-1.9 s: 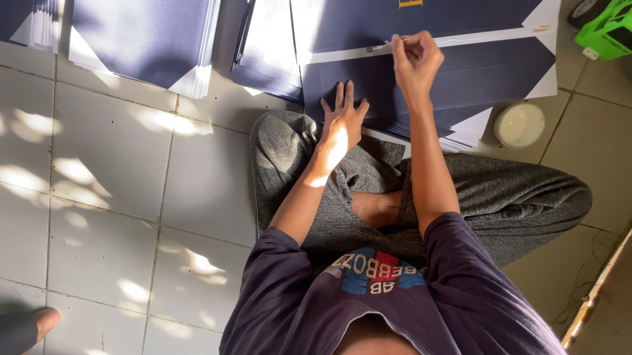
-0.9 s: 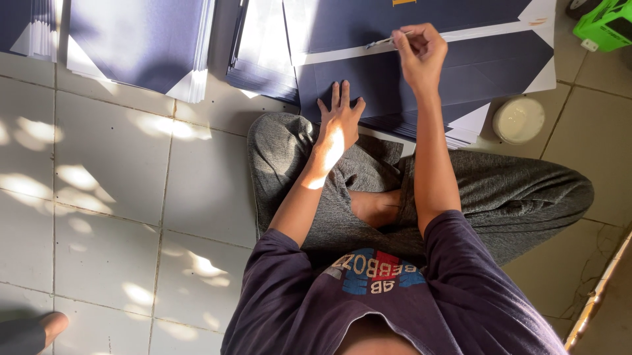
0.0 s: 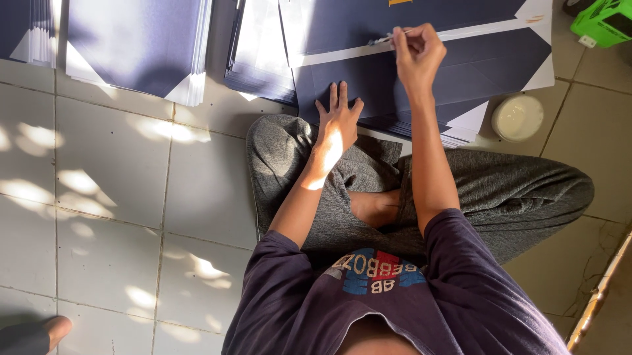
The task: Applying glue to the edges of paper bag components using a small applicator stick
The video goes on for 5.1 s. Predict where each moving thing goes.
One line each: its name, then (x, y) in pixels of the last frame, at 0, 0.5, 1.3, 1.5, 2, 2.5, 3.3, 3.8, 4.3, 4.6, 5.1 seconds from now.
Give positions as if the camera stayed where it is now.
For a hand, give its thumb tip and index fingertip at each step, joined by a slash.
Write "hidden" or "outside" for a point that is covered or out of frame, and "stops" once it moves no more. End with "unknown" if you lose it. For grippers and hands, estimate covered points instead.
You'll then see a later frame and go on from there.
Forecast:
thin glue applicator stick: (394, 36) (398, 37) (399, 38) (409, 34) (404, 35) (396, 39) (396, 38) (395, 42) (407, 39) stops
navy paper bag sheet with white strip: (418, 42) (417, 42) (414, 42) (411, 44) (405, 45) (400, 46) (394, 44) (392, 44) (393, 44) (393, 45) (387, 45)
left hand: (346, 121)/(356, 102) (358, 118)/(356, 103) (351, 121)/(378, 99) (346, 121)/(372, 100) (342, 123)/(364, 99) (341, 119)/(357, 100) (333, 117)/(348, 99) (348, 120)/(347, 98) (373, 115)/(377, 86) (371, 115)/(370, 90) (365, 114)/(363, 90)
right hand: (396, 28)/(403, 41) (403, 28)/(413, 40) (404, 29)/(414, 39) (411, 25)/(420, 37) (409, 25)/(418, 38) (400, 31)/(409, 41) (401, 31)/(412, 43) (397, 33)/(407, 44) (411, 30)/(419, 41) stops

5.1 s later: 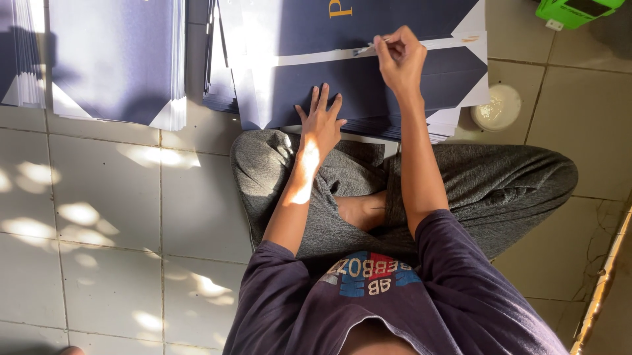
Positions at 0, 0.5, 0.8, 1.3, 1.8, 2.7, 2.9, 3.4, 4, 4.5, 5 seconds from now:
thin glue applicator stick: (376, 45) (392, 39) (380, 46) (399, 39) (404, 39) (410, 38) (395, 46) (408, 44) (419, 42) (426, 38) (416, 35)
navy paper bag sheet with white strip: (357, 50) (353, 50) (350, 50) (350, 50) (348, 50) (341, 51) (340, 50) (339, 51) stops
left hand: (344, 120)/(340, 97) (339, 121)/(336, 97) (336, 121)/(333, 98) (334, 122)/(331, 99) (331, 122)/(329, 100) (329, 124)/(322, 102) (329, 123)/(322, 101) (335, 122)/(321, 100) (362, 121)/(370, 101) (351, 120)/(364, 99) (354, 120)/(362, 97)
right hand: (378, 37)/(388, 46) (393, 31)/(402, 42) (382, 37)/(393, 46) (399, 30)/(407, 41) (407, 28)/(414, 41) (413, 27)/(422, 38) (397, 33)/(406, 42) (409, 30)/(417, 39) (421, 29)/(428, 40) (432, 26)/(438, 37) (415, 25)/(425, 34)

